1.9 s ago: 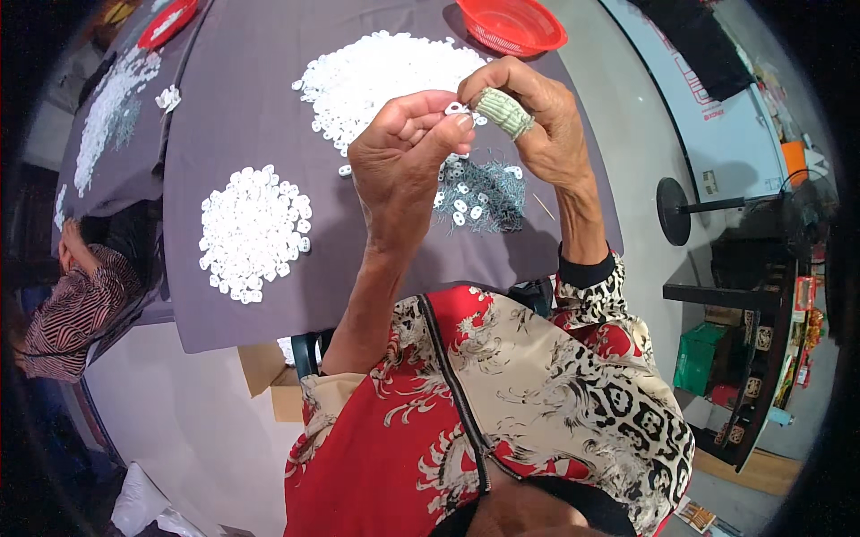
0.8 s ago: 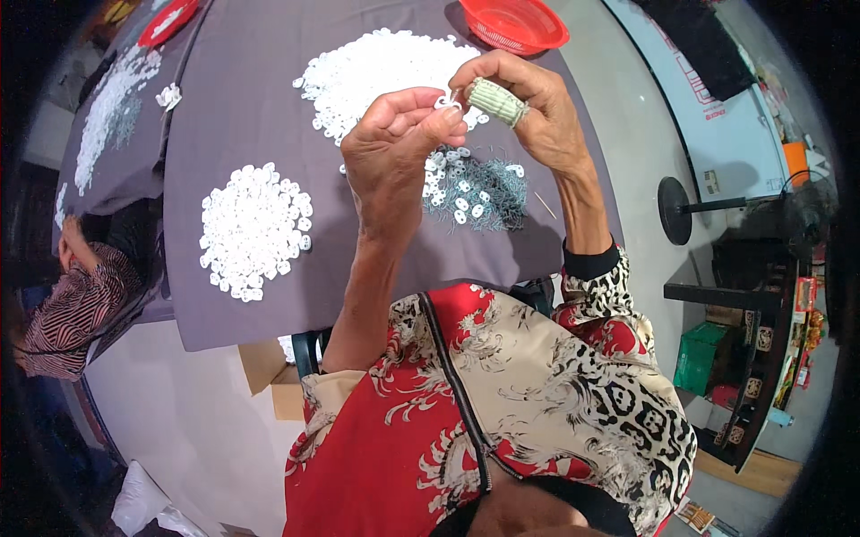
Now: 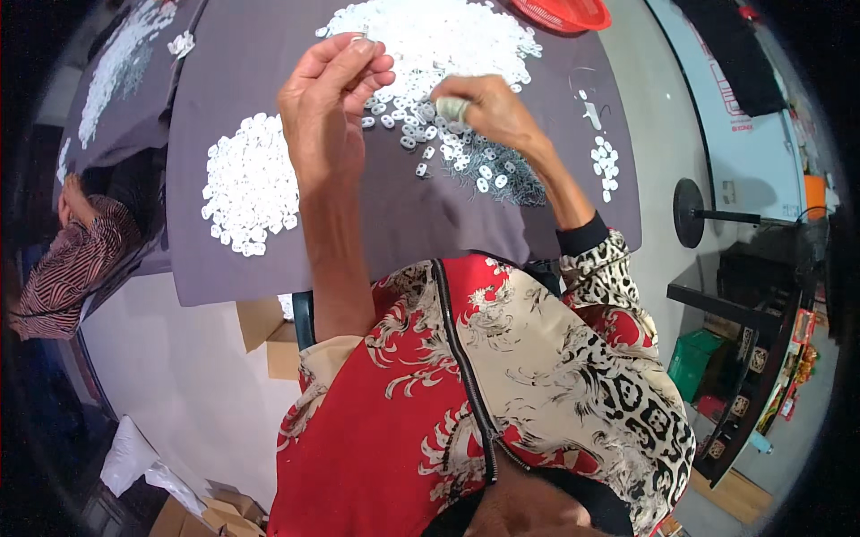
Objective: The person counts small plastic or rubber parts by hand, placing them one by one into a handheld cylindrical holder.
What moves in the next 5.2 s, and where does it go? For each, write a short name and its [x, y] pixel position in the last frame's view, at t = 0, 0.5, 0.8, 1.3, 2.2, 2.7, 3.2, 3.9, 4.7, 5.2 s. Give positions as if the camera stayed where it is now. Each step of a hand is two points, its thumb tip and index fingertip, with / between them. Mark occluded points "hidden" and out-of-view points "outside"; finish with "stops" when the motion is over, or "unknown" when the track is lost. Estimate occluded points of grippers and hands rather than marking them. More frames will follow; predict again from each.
white oval plastic piece: [360, 39] [356, 42] [385, 42] [466, 66] [478, 60] [447, 45] [451, 56] [449, 52] [455, 52] [461, 59]
white oval plastic piece: hidden hidden [448, 99] [498, 64] [505, 61] [473, 54] [472, 63] [476, 62] [480, 69] [488, 72]
left hand: [359, 45]/[360, 39] [355, 44]/[355, 40] [387, 47]/[382, 42] [466, 68]/[460, 62] [483, 61]/[478, 52] [449, 49]/[445, 44] [455, 57]/[445, 49] [456, 54]/[447, 44] [458, 57]/[448, 47] [466, 62]/[457, 50]
right hand: [441, 104]/[433, 99] [415, 148]/[411, 143] [449, 104]/[443, 97] [514, 64]/[497, 54] [540, 38]/[499, 15] [488, 42]/[476, 21] [478, 57]/[471, 38] [488, 73]/[483, 48] [492, 78]/[488, 55] [496, 86]/[497, 65]

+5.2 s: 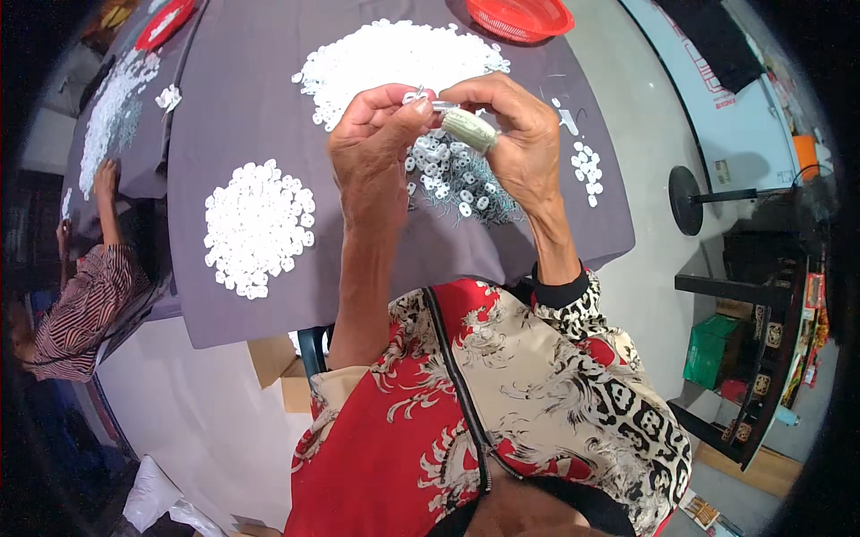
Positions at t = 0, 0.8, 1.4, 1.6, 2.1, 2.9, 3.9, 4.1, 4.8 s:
white oval plastic piece: [415, 98] [296, 95] [315, 101] [377, 97] [406, 102] [414, 103] [419, 103] [421, 104] [432, 103]
white oval plastic piece: hidden hidden [379, 124] [405, 103] [431, 112] [435, 108] [440, 107] [441, 109] [455, 110]
left hand: [419, 102]/[411, 89] [297, 104]/[297, 95] [318, 101]/[313, 93] [381, 105]/[375, 93] [408, 105]/[404, 97] [417, 106]/[410, 97] [423, 106]/[415, 98] [424, 108]/[419, 99] [435, 106]/[431, 98]
right hand: [454, 118]/[451, 98] [408, 168]/[397, 165] [388, 132]/[376, 130] [426, 111]/[404, 97] [459, 126]/[434, 101] [453, 114]/[443, 104] [457, 111]/[448, 105] [457, 117]/[449, 107] [463, 121]/[459, 102]

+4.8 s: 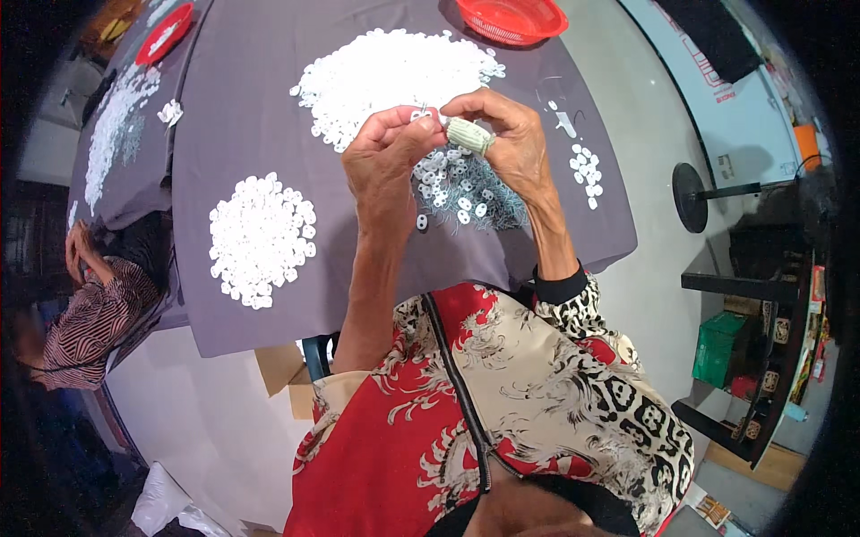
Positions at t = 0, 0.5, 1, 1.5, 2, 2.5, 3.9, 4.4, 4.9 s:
white oval plastic piece: [421, 115] [421, 116] [430, 119] [438, 119] [429, 116] [422, 113] [430, 105] stops
white oval plastic piece: [443, 121] [447, 111] [464, 98] [470, 93] [456, 93] [438, 89] [435, 99] [439, 107] [435, 111]
left hand: [423, 119]/[420, 110] [423, 117]/[423, 110] [431, 123]/[431, 109] [444, 127]/[439, 110] [436, 123]/[433, 109] [428, 121]/[427, 106] [434, 113]/[426, 99] [422, 108]/[431, 108] [412, 109]/[431, 112]
right hand: [452, 132]/[447, 113] [456, 124]/[445, 100] [492, 99]/[458, 85] [505, 95]/[462, 76] [488, 90]/[458, 77] [456, 97]/[445, 70] [458, 106]/[435, 85] [455, 114]/[435, 93] [459, 125]/[433, 92]

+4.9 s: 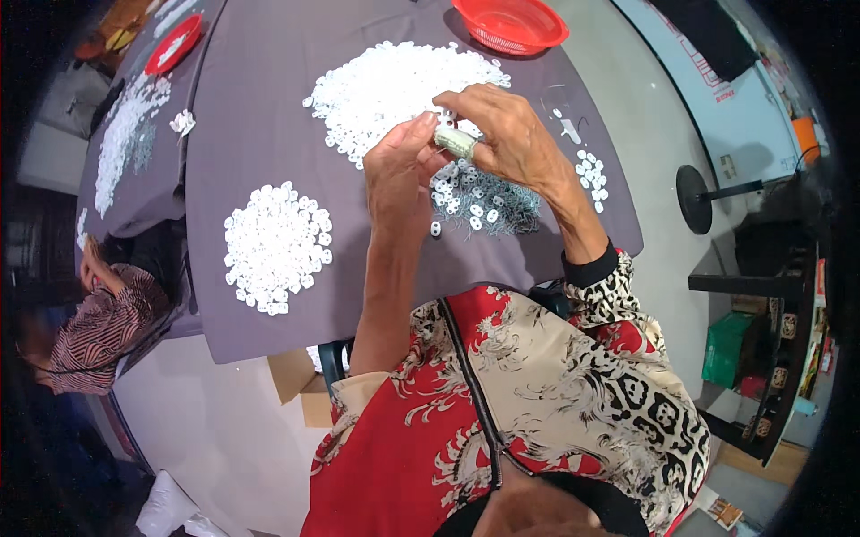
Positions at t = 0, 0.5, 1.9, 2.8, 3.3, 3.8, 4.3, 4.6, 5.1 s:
white oval plastic piece: [442, 118] [446, 122] [455, 137] [453, 146] [421, 152] hidden hidden hidden hidden
white oval plastic piece: [446, 117] [450, 121] [459, 137] [457, 146] [425, 152] hidden hidden hidden hidden
white oval plastic piece: [435, 228] [435, 228] [435, 228] [435, 228] [435, 228] [435, 228] [427, 201] [422, 185] [449, 154]
left hand: [425, 115]/[442, 118] [428, 118]/[439, 120] [441, 129]/[449, 132] [439, 138]/[448, 143] [404, 152]/[412, 153] [298, 229]/[290, 224] [428, 229]/[421, 218] [416, 192]/[418, 188] [441, 155]/[450, 146]
right hand: [469, 130]/[444, 99] [454, 142]/[445, 106] [459, 154]/[454, 123] [460, 160]/[451, 135] [455, 160]/[436, 142] [469, 196]/[458, 192] [526, 194]/[517, 186] [559, 210]/[557, 203] [562, 208]/[560, 202]

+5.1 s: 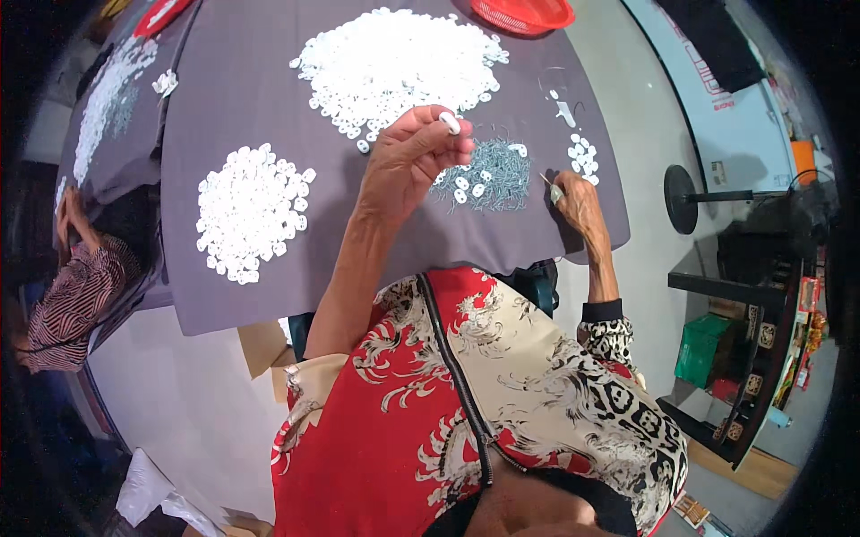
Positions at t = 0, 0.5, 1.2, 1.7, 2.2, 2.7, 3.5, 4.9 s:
wooden toothpick: [547, 181] [547, 163] [492, 127] [486, 132] [464, 134] hidden hidden hidden
left hand: [440, 123]/[451, 113] [456, 127]/[455, 109] [466, 137]/[467, 115] [454, 142]/[460, 122] [437, 143]/[441, 129] [415, 131]/[422, 118] [426, 132]/[430, 123] [427, 132]/[429, 124]
right hand: [561, 191]/[560, 184] [557, 171]/[554, 171] [541, 153]/[518, 125] [521, 158]/[498, 132] [486, 155]/[469, 130] [467, 134]/[455, 121] [470, 139]/[462, 133] [550, 174]/[549, 161]

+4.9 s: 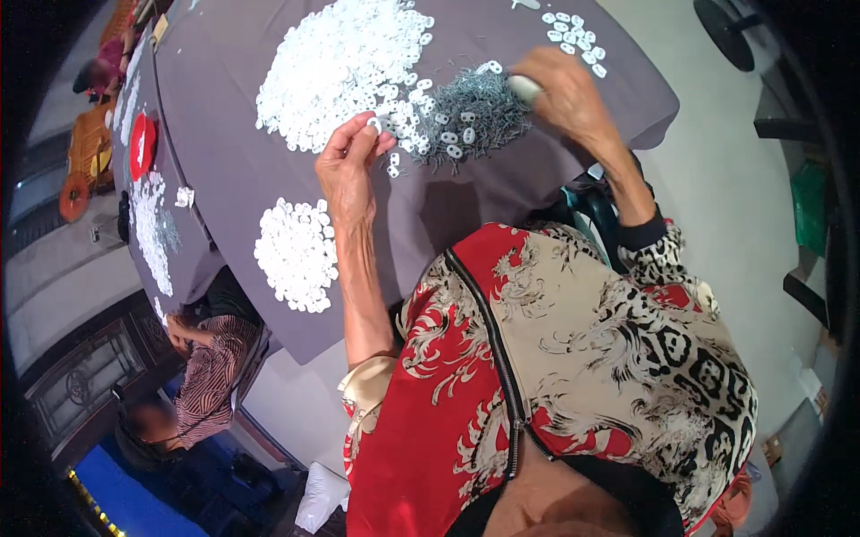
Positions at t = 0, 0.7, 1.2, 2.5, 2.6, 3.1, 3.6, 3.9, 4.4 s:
white oval plastic piece: [375, 125] [358, 137] hidden [304, 221] stops
white oval plastic piece: hidden hidden hidden hidden hidden [371, 144] [368, 128] [350, 116] [311, 109]
small metal wire pin: hidden hidden hidden hidden hidden hidden [385, 130] [365, 118] [325, 109]
left hand: [369, 129]/[370, 117] [357, 141]/[359, 129] [356, 151]/[356, 140] [415, 150]/[409, 149] [412, 150]/[406, 149] [365, 145]/[369, 140] [357, 136]/[365, 121] [341, 127]/[352, 108] [308, 122]/[319, 94]
right hand: [525, 86]/[517, 72] [400, 156]/[413, 148] [418, 158]/[413, 153] [454, 48]/[450, 43] [446, 80]/[436, 75] [435, 166]/[430, 163] [409, 119]/[395, 114] [385, 112]/[371, 104] [337, 107]/[335, 90]

